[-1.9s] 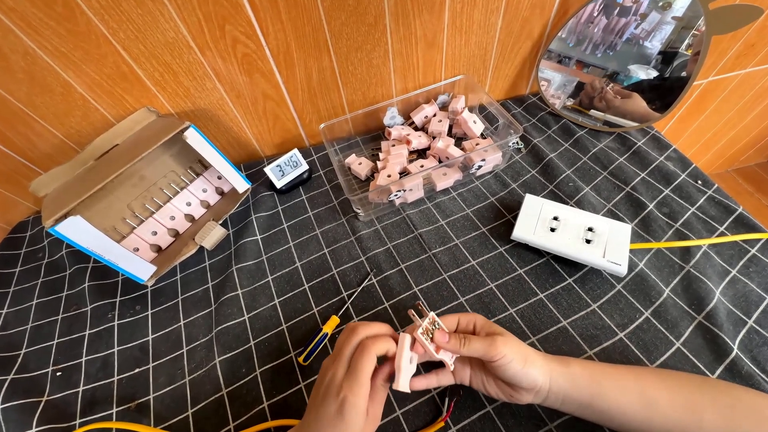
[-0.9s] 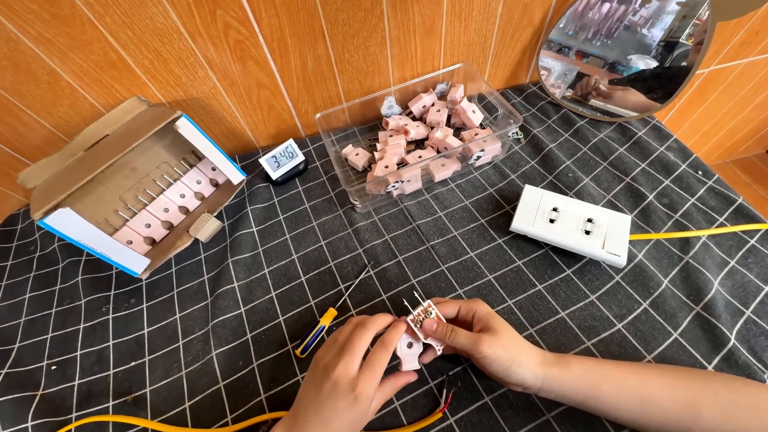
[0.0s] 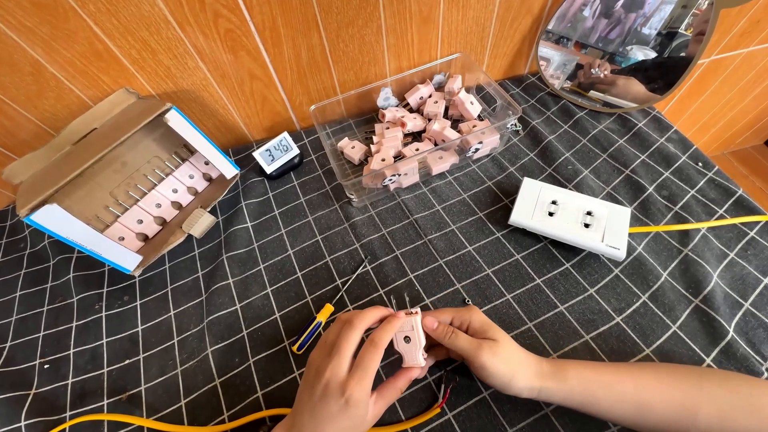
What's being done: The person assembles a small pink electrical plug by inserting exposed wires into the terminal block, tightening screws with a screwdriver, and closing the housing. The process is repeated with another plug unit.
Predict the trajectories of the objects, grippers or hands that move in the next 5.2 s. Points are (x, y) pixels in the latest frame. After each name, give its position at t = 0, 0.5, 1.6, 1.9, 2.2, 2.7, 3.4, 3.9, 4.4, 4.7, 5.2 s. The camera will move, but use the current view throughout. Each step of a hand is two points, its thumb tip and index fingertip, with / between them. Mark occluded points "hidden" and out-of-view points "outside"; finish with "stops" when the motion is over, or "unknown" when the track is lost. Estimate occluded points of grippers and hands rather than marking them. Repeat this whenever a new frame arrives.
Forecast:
pink two-pin plug: (412, 337) (413, 339) (403, 342) (401, 344) (403, 351) (394, 347) (389, 339) (400, 351) (415, 368) (407, 360) (430, 280)
left hand: (422, 364)/(404, 316) (422, 361)/(404, 320) (397, 339)/(397, 338) (404, 346)/(403, 341) (410, 354)/(401, 355) (390, 342)/(389, 344) (379, 331)/(379, 339) (393, 345)/(396, 343) (411, 365)/(410, 354) (402, 356)/(396, 338) (352, 328)/(330, 291)
right hand: (425, 321)/(401, 346) (411, 358)/(391, 343) (405, 370)/(396, 357) (404, 374)/(398, 370) (406, 379)/(410, 382) (421, 382)/(411, 301) (465, 336)/(450, 312) (480, 328)/(473, 341) (419, 355)/(411, 359) (422, 351)/(406, 357) (434, 308)/(431, 292)

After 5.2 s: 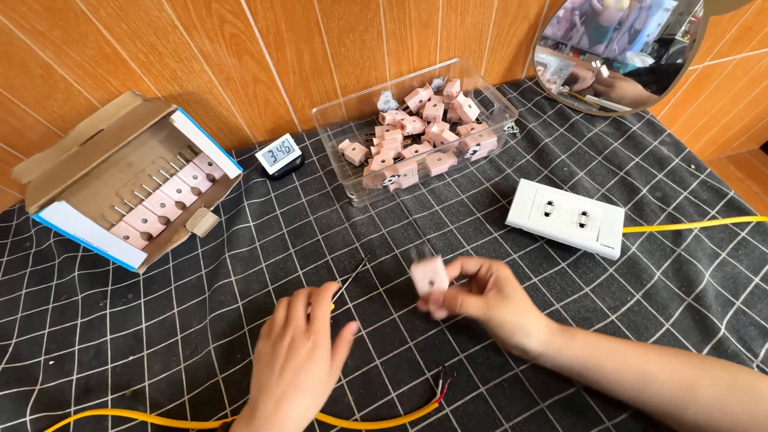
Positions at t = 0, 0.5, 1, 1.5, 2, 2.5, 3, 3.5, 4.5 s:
pink two-pin plug: (430, 277) (440, 255) (438, 264) (434, 270) (431, 272) (434, 269) (437, 266) (443, 258) (437, 259)
yellow and blue screwdriver: (332, 304) (354, 315) (369, 331) (368, 319) (378, 329) (366, 321) (368, 314) (368, 308) (348, 303)
left hand: (354, 325)/(332, 288) (355, 331)/(361, 303) (361, 340)/(371, 320) (365, 333)/(365, 312) (374, 348)/(390, 347) (368, 341)/(356, 294) (364, 329)/(365, 303) (363, 325)/(368, 298) (347, 313)/(349, 291)
right hand: (434, 304)/(431, 289) (443, 277)/(449, 266) (438, 290)/(447, 276) (433, 292)/(443, 281) (430, 293)/(441, 284) (432, 290)/(443, 280) (434, 287)/(446, 276) (438, 282)/(452, 270) (442, 284)/(447, 266)

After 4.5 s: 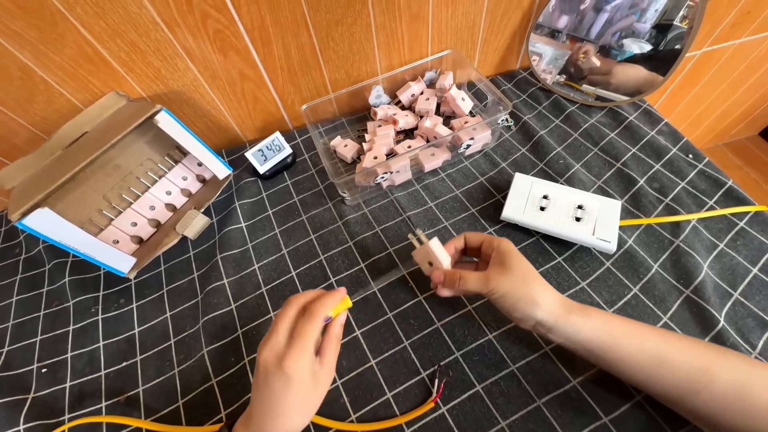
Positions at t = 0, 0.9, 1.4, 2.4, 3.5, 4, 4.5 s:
pink two-pin plug: (432, 257) (442, 244) (440, 252) (433, 268) (432, 250) (431, 267) (428, 281)
yellow and blue screwdriver: (341, 306) (357, 318) (368, 326) (371, 317) (367, 335) (366, 335) (371, 319)
left hand: (340, 315)/(342, 293) (358, 330)/(380, 322) (350, 321)/(387, 352) (372, 335)/(375, 326) (366, 344)/(394, 350) (359, 327)/(392, 345) (359, 324)/(372, 317)
right hand: (438, 283)/(442, 264) (443, 266)/(428, 238) (440, 282)/(449, 256) (430, 293)/(443, 277) (439, 276)/(433, 255) (433, 290)/(437, 269) (429, 306)/(443, 292)

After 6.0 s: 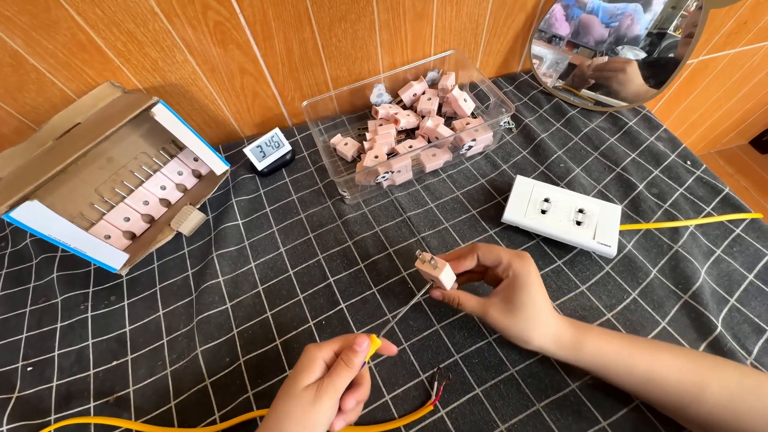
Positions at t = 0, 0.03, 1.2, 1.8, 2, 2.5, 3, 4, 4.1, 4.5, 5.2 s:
pink two-pin plug: (436, 271) (437, 271) (434, 285) (432, 288) (433, 281) (440, 258) (429, 260) (433, 261) (435, 266) (430, 282) (434, 278)
yellow and blue screwdriver: (372, 344) (372, 342) (356, 340) (359, 340) (359, 344) (354, 328) (363, 330) (368, 340) (368, 340) (376, 335) (374, 333)
left hand: (366, 338)/(400, 355) (367, 340)/(396, 350) (371, 341)/(381, 324) (343, 334)/(381, 325) (373, 348)/(381, 318) (363, 345)/(370, 301) (367, 345)/(376, 310) (357, 339)/(391, 336) (354, 333)/(396, 340) (376, 347)/(373, 326) (377, 352)/(375, 330)
right hand: (435, 300)/(439, 274) (435, 301)/(438, 275) (427, 314)/(445, 292) (427, 319)/(439, 297) (427, 310)/(445, 287) (437, 286)/(439, 261) (437, 284)/(422, 267) (436, 291)/(440, 270) (437, 294)/(437, 269) (431, 306)/(435, 289) (429, 307)/(442, 284)

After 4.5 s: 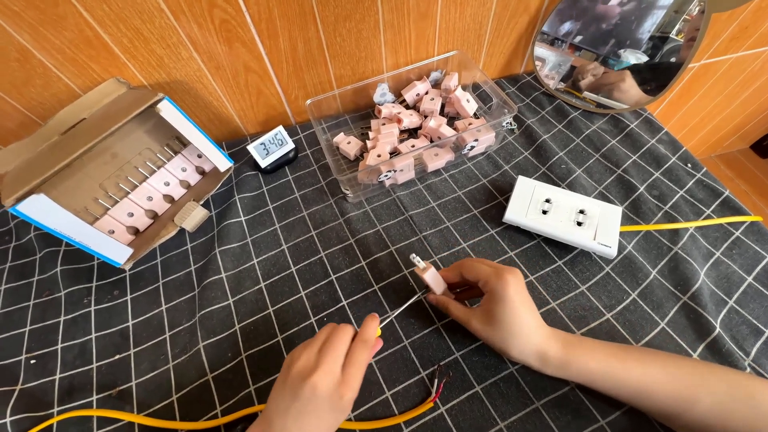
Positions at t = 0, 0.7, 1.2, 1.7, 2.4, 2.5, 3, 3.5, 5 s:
pink two-pin plug: (431, 278) (435, 275) (436, 275) (434, 274) (431, 278) (431, 277) (432, 278) (438, 260) (130, 180)
yellow and blue screwdriver: (377, 330) (375, 327) (368, 329) (353, 318) (358, 321) (349, 319) (352, 320) (343, 308) (342, 315)
left hand: (377, 342)/(374, 320) (377, 346)/(376, 323) (363, 345)/(385, 334) (344, 332)/(342, 288) (360, 336)/(364, 304) (333, 325)/(331, 279) (346, 332)/(346, 291) (349, 318)/(346, 290) (99, 199)/(116, 193)
right hand: (432, 302)/(436, 285) (430, 304)/(443, 281) (429, 304)/(449, 284) (430, 300)/(449, 284) (426, 304)/(447, 286) (426, 305)/(445, 286) (427, 305)/(446, 288) (434, 283)/(449, 268) (416, 359)/(404, 335)

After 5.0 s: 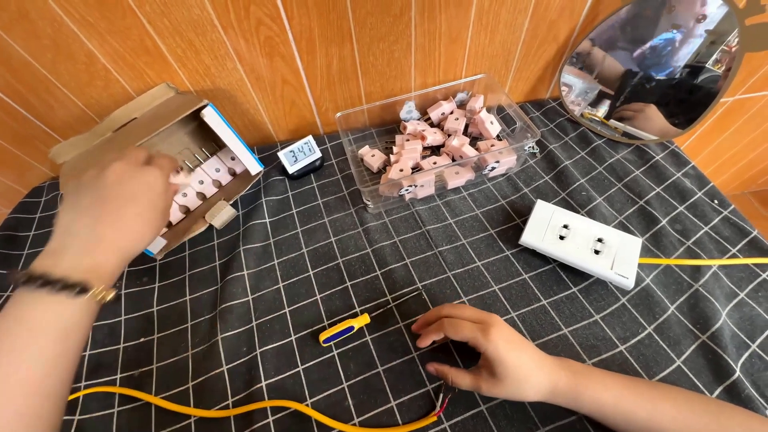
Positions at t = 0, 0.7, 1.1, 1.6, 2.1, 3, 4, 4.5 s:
pink two-pin plug: (179, 179) (187, 198) (192, 208) stops
yellow and blue screwdriver: (356, 323) (356, 323) (356, 323) (356, 323) (356, 323) (369, 297) (383, 304) (383, 303)
pink two-pin plug: hidden hidden hidden hidden hidden (475, 261) (461, 270) (455, 263)
left hand: (147, 193)/(162, 189) (169, 187)/(182, 178) (351, 166)/(356, 160) (418, 170)/(397, 159) (442, 181)/(438, 184) (360, 293)/(370, 287) (381, 311)/(386, 291) (381, 309)/(387, 289)
right hand: (429, 372)/(419, 347) (430, 365)/(422, 351) (430, 369)/(426, 358) (434, 363)/(431, 358) (463, 280)/(425, 279) (488, 250)/(461, 259) (461, 294)/(446, 274) (471, 264)/(442, 263)

